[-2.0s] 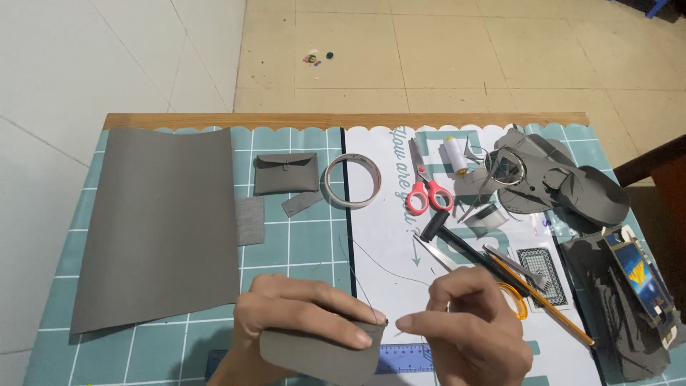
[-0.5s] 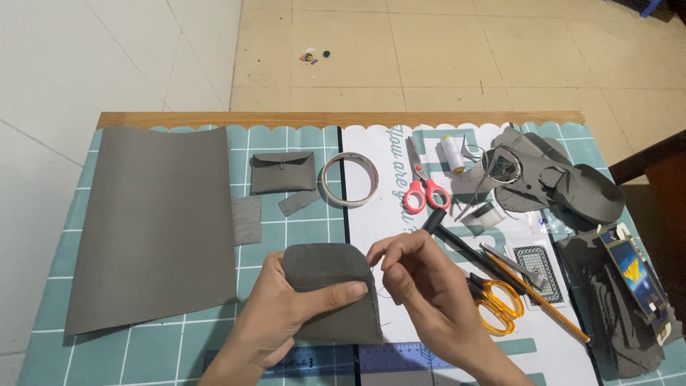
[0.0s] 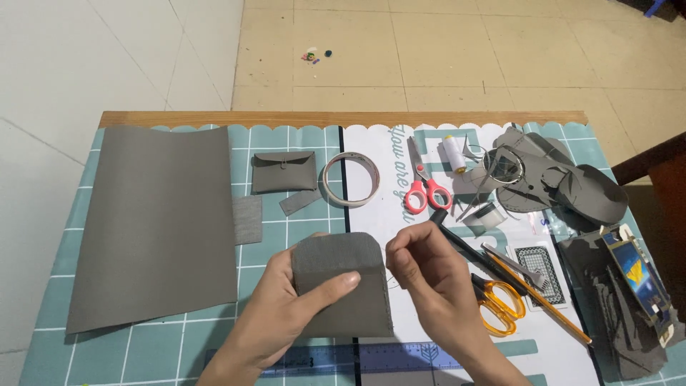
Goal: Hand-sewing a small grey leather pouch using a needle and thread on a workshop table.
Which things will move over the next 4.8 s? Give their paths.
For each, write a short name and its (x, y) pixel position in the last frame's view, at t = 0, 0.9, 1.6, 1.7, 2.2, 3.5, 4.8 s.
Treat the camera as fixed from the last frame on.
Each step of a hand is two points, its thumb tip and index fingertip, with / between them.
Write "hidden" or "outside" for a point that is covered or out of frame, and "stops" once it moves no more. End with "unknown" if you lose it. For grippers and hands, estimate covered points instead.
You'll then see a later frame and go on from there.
grey leather pouch with rounded flap: (342, 286) (332, 287) (343, 291) (342, 291) (347, 283) (334, 290) (333, 347)
sewing needle with thread: (387, 253) (377, 261) (392, 249) (394, 248) (398, 246) (381, 265) (380, 334)
left hand: (356, 277)/(358, 256) (354, 270)/(355, 260) (355, 279)/(360, 252) (357, 284)/(364, 255) (340, 255)/(365, 243) (348, 259)/(344, 255) (321, 311)/(356, 340)
right hand: (396, 253)/(390, 256) (387, 263)/(382, 259) (402, 251)/(397, 251) (403, 250)/(398, 248) (406, 248)/(401, 246) (393, 266)/(389, 261) (439, 347)/(387, 329)

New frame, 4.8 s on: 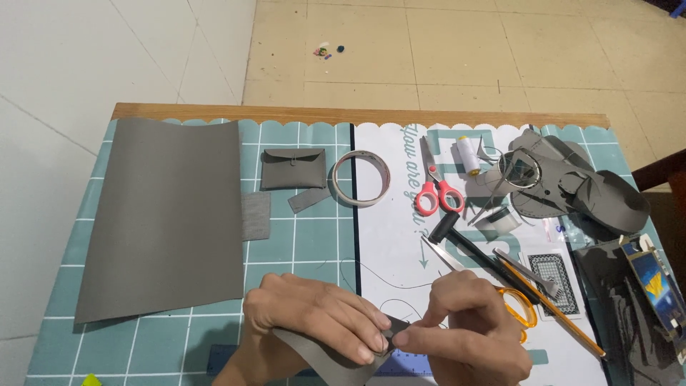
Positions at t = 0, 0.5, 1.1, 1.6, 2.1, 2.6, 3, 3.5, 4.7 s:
grey leather pouch with rounded flap: (343, 352) (343, 352) (342, 353) (342, 355) (344, 353) (349, 330) (347, 319) (349, 321) (352, 311)
sewing needle with thread: (391, 340) (391, 339) (390, 339) (391, 341) (391, 338) (392, 301) (388, 290) (390, 289) (391, 280)
left hand: (332, 314)/(366, 346) (339, 337)/(372, 358) (334, 319)/(366, 354) (338, 313)/(361, 343) (361, 340)/(369, 351) (379, 312)/(380, 297) (377, 294)/(367, 298) (378, 294)/(377, 290) (382, 285)/(379, 283)
right hand: (454, 358)/(398, 334) (445, 357)/(395, 330) (440, 374)/(396, 335) (431, 342)/(395, 333) (429, 330)/(397, 330) (415, 282)/(398, 296) (400, 285)/(393, 287) (391, 289)/(393, 289) (390, 285)/(393, 281)

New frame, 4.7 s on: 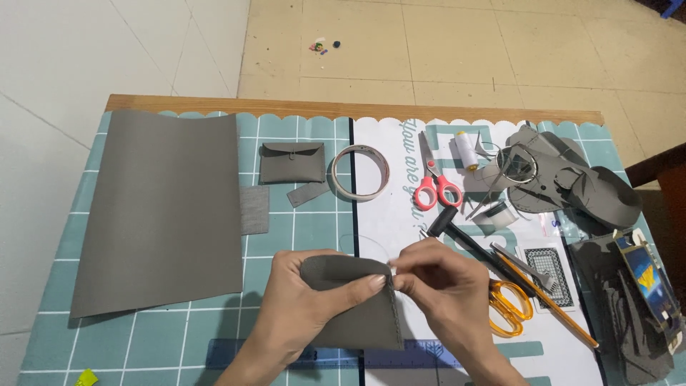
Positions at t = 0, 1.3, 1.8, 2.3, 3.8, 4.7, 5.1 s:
grey leather pouch with rounded flap: (353, 303) (348, 247) (314, 212) (302, 218) (338, 268) (347, 273) (352, 290)
sewing needle with thread: (391, 272) (506, 214) (448, 346) (436, 351) (377, 248) (384, 257) (387, 270)
left hand: (383, 277)/(379, 276) (381, 233)/(366, 211) (333, 199)/(321, 189) (323, 198)/(302, 189) (360, 239)/(357, 233) (366, 257)/(370, 249) (369, 276)/(379, 274)
right hand: (390, 278)/(392, 274) (544, 265)/(551, 286) (478, 376)/(486, 384) (454, 360)/(436, 366) (387, 259)/(384, 247) (458, 226)/(452, 204) (393, 269)/(390, 274)

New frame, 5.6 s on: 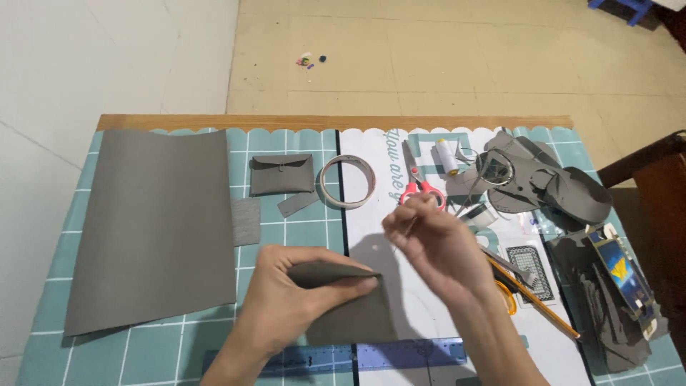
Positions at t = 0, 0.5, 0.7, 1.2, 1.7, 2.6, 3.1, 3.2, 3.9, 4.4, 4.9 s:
grey leather pouch with rounded flap: (345, 305) (320, 279) (317, 277) (310, 275) (315, 276) (327, 330) (326, 336) (326, 336) (318, 322) (319, 280) (307, 218)
sewing needle with thread: (389, 227) (467, 207) (473, 199) (498, 180) (486, 181) (381, 315) (376, 321) (376, 321) (368, 304) (369, 258) (402, 185)
left hand: (375, 282)/(369, 271) (350, 259)/(337, 259) (349, 259)/(339, 253) (340, 259)/(331, 251) (345, 264)/(337, 248) (338, 305)/(353, 319) (330, 317)/(351, 330) (330, 320)/(350, 332) (320, 305)/(343, 315) (331, 277)/(339, 279) (331, 210)/(314, 192)
right hand: (416, 210)/(422, 207) (502, 176)/(496, 182) (506, 174)/(500, 184) (522, 171)/(515, 181) (507, 175)/(504, 181) (424, 305)/(390, 308) (420, 308)/(384, 311) (418, 315)/(382, 313) (403, 283)/(374, 301) (391, 245)/(379, 259) (412, 187)/(406, 184)

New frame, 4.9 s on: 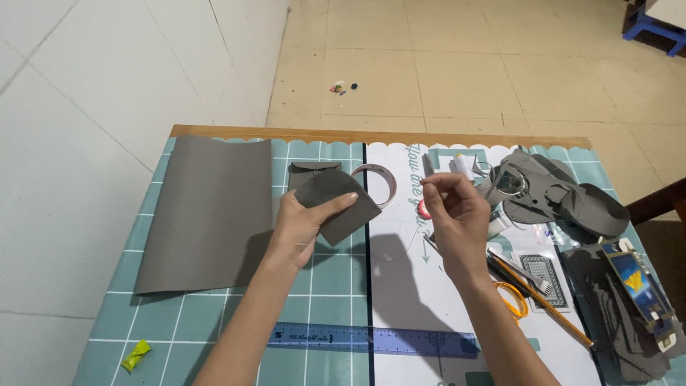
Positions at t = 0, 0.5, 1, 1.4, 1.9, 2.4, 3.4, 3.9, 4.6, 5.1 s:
grey leather pouch with rounded flap: (338, 206) (351, 217) (367, 218) (362, 221) (364, 224) (358, 230) (356, 252) stops
sewing needle with thread: (420, 183) (411, 196) (388, 231) (380, 236) (379, 230) (377, 233) (398, 223) stops
left hand: (359, 199)/(345, 186) (350, 217)/(361, 213) (349, 226)/(371, 232) (357, 236)/(369, 231) (348, 226)/(368, 230) (352, 233)/(364, 237) (353, 285)/(369, 234) (351, 279)/(370, 232) stops
right hand: (428, 185)/(424, 182) (420, 196)/(415, 193) (420, 214)/(398, 228) (410, 225)/(389, 233) (409, 217)/(385, 227) (404, 221)/(383, 230) (420, 240)/(404, 230) (417, 239)/(412, 245) (417, 240)/(409, 241) (416, 233)/(404, 236)

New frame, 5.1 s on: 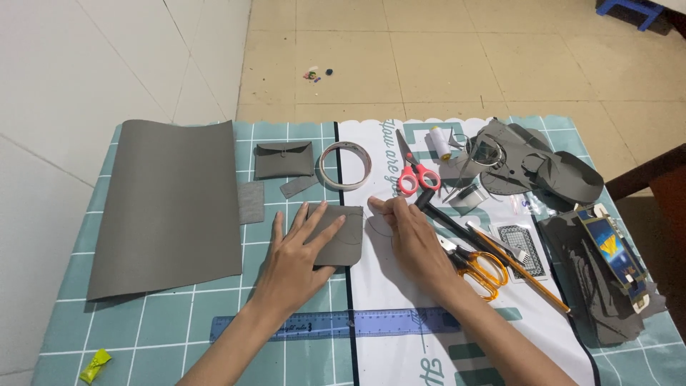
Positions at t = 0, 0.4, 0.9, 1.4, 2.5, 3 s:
grey leather pouch with rounded flap: (328, 235) (328, 235) (328, 235) (328, 235) (328, 236) (308, 279)
sewing needle with thread: (370, 200) (370, 200) (370, 200) (370, 200) (377, 199) (418, 294)
left hand: (328, 265)/(345, 218) (328, 264)/(344, 218) (329, 263)/(345, 218) (329, 266)/(345, 218) (325, 264)/(345, 221) (296, 308)/(322, 269)
right hand: (391, 214)/(379, 218) (390, 216)/(377, 217) (392, 217)/(378, 218) (392, 217)/(378, 218) (398, 216)/(389, 214) (422, 283)/(422, 287)

